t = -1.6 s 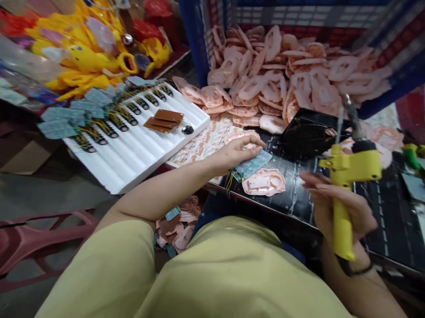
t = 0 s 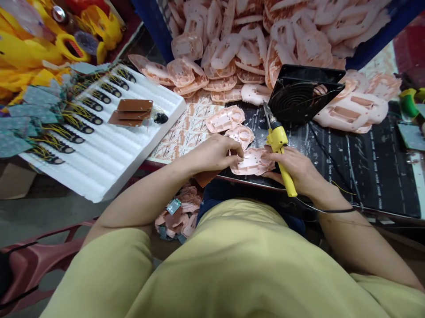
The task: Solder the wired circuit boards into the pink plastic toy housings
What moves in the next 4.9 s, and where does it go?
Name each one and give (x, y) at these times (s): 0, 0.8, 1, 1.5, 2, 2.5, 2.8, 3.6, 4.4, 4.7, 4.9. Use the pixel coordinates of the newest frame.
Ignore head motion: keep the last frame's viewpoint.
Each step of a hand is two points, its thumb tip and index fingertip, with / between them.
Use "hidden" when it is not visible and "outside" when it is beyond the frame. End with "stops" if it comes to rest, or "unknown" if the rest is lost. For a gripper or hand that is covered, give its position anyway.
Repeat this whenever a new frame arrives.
yellow soldering gun: (278, 141) (320, 159) (315, 171) (305, 198) (309, 193) (313, 189) (306, 187) (324, 172) (292, 149) (283, 145) (284, 144)
wired green and brown circuit board: (206, 177) hidden hidden hidden hidden hidden hidden hidden (222, 179) stops
wired green and brown circuit board: (135, 105) (135, 105) (135, 105) (135, 105) (135, 105) (135, 105) (135, 105) (135, 105) (142, 107) (145, 108) (136, 112)
left hand: (237, 160)/(240, 161) (251, 165)/(249, 166) (252, 166)/(249, 167) (253, 165)/(250, 166) (251, 163)/(248, 166) (252, 161)/(250, 163) stops
right hand: (265, 173)/(265, 160) (291, 182)/(297, 173) unknown

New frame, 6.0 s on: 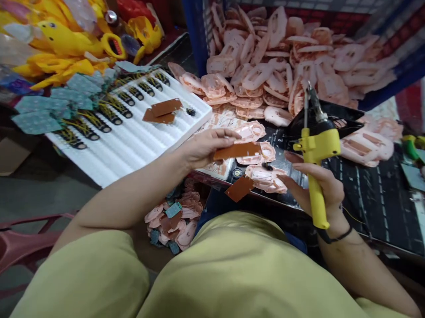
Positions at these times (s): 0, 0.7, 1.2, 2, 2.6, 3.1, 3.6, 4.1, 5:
yellow soldering gun: (317, 148) (309, 151) (329, 145) (277, 135) (337, 172) (304, 177) (324, 177) (306, 180) (309, 179)
wired green and brown circuit board: (236, 151) (264, 163) (253, 157) hidden hidden (227, 144) (229, 144) hidden hidden
left hand: (242, 145)/(238, 139) (283, 167)/(284, 168) (279, 148)/(266, 153) (252, 149)/(253, 151) (256, 153)/(255, 155) stops
right hand: (280, 181)/(292, 167) (280, 176)/(292, 174) (290, 177)/(303, 167) (267, 160)/(265, 150) (338, 196)/(366, 168) (305, 190)/(314, 189) (323, 189)/(333, 187) (306, 193)/(317, 186) (309, 192)/(333, 174)

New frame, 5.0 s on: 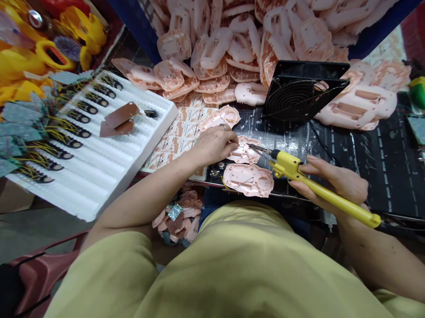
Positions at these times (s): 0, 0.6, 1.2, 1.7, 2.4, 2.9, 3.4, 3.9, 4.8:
yellow soldering gun: (286, 166) (281, 173) (285, 172) (302, 165) (292, 163) (277, 157) (253, 136) (286, 135) (325, 159)
pink plastic toy housing: (221, 118) (221, 118) (221, 118) (221, 119) (223, 128) stops
wired green and brown circuit board: (122, 114) (122, 114) (122, 114) (122, 114) (131, 112) (141, 110) (221, 164) (238, 161) (275, 170)
wired green and brown circuit board: (116, 129) (116, 129) (116, 129) (116, 129) hidden hidden (178, 144) (201, 142) (155, 124)
left hand: (234, 144)/(234, 146) (236, 152)/(233, 154) (235, 153)/(232, 154) (227, 126)/(224, 117) (157, 112)/(150, 109) (112, 72)/(109, 84) (200, 141)/(204, 147) (196, 147)/(203, 134) (141, 114)/(146, 110)
right hand: (291, 179)/(307, 159) (283, 190)/(294, 190) (289, 188)/(298, 190) (286, 194)/(284, 178) (276, 184)/(277, 185) (264, 180)/(263, 181) (235, 165)/(241, 160) (263, 164)/(261, 166) (301, 182)/(292, 177)

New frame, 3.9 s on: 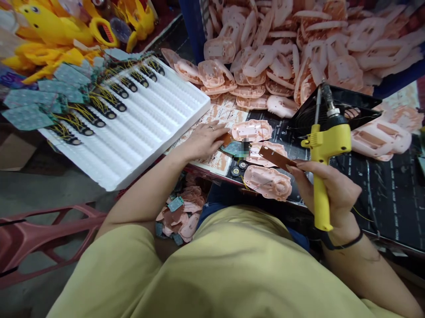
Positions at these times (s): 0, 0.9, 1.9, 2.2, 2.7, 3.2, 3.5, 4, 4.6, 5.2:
yellow soldering gun: (327, 144) (355, 173) (338, 177) (351, 168) (326, 123) (271, 108) (286, 115) (314, 146) (301, 145) (314, 149)
pink plastic toy housing: (252, 131) (252, 131) (252, 131) (252, 131) (252, 131) (254, 132) (263, 136) stops
wired green and brown circuit board: (278, 159) (304, 174) (295, 174) (300, 174) (223, 136) (224, 143) (226, 147) (227, 146) (230, 142) hidden
wired green and brown circuit board: (224, 139) (196, 111) (146, 111) stops
left hand: (221, 142)/(229, 132) (197, 98)/(198, 96) (293, 157)/(276, 163) (305, 158)/(279, 159) (253, 109)/(243, 116) (250, 128)/(252, 127) (253, 132)/(254, 134) stops
right hand: (293, 168)/(297, 168) (323, 193)/(324, 184) (312, 194)/(311, 187) (310, 190)/(322, 183) (296, 157)/(298, 145) (264, 133)/(258, 127) (274, 143)/(271, 135) (316, 158)/(333, 136) (305, 159)/(310, 154) (313, 165)/(336, 141)

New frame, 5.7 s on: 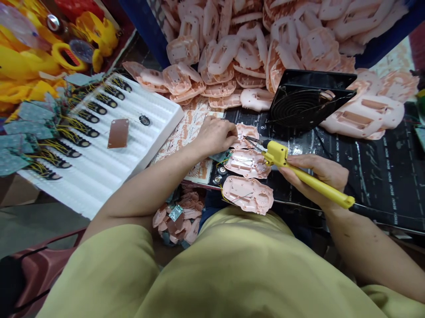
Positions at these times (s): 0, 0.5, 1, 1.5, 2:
yellow soldering gun: (276, 155) (271, 156) (288, 153) (297, 159) (298, 164)
wired green and brown circuit board: (220, 156) (220, 156) (220, 156) (219, 160) (227, 170)
left hand: (236, 138)/(234, 138) (236, 139)/(232, 140) (234, 139)/(233, 125) (222, 171)/(223, 143) (225, 176)/(221, 144)
right hand: (279, 170)/(286, 164) (278, 170)/(283, 170) (289, 167)/(309, 147) (292, 189)/(305, 160) (274, 189)/(277, 186)

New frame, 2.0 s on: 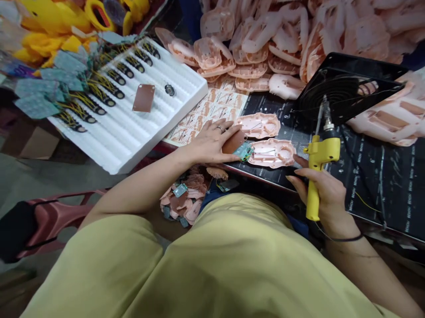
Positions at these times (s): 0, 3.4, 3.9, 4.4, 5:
yellow soldering gun: (322, 153) outside outside (350, 155) (402, 153)
pink plastic toy housing: hidden (402, 133) (406, 153) (268, 169) (266, 140)
pink plastic toy housing: (392, 121) (420, 127) outside (316, 152) (315, 159)
right hand: (288, 176)/(294, 172) (423, 136)/outside (401, 173)/outside (295, 184)/(315, 163) (331, 172)/(349, 162)

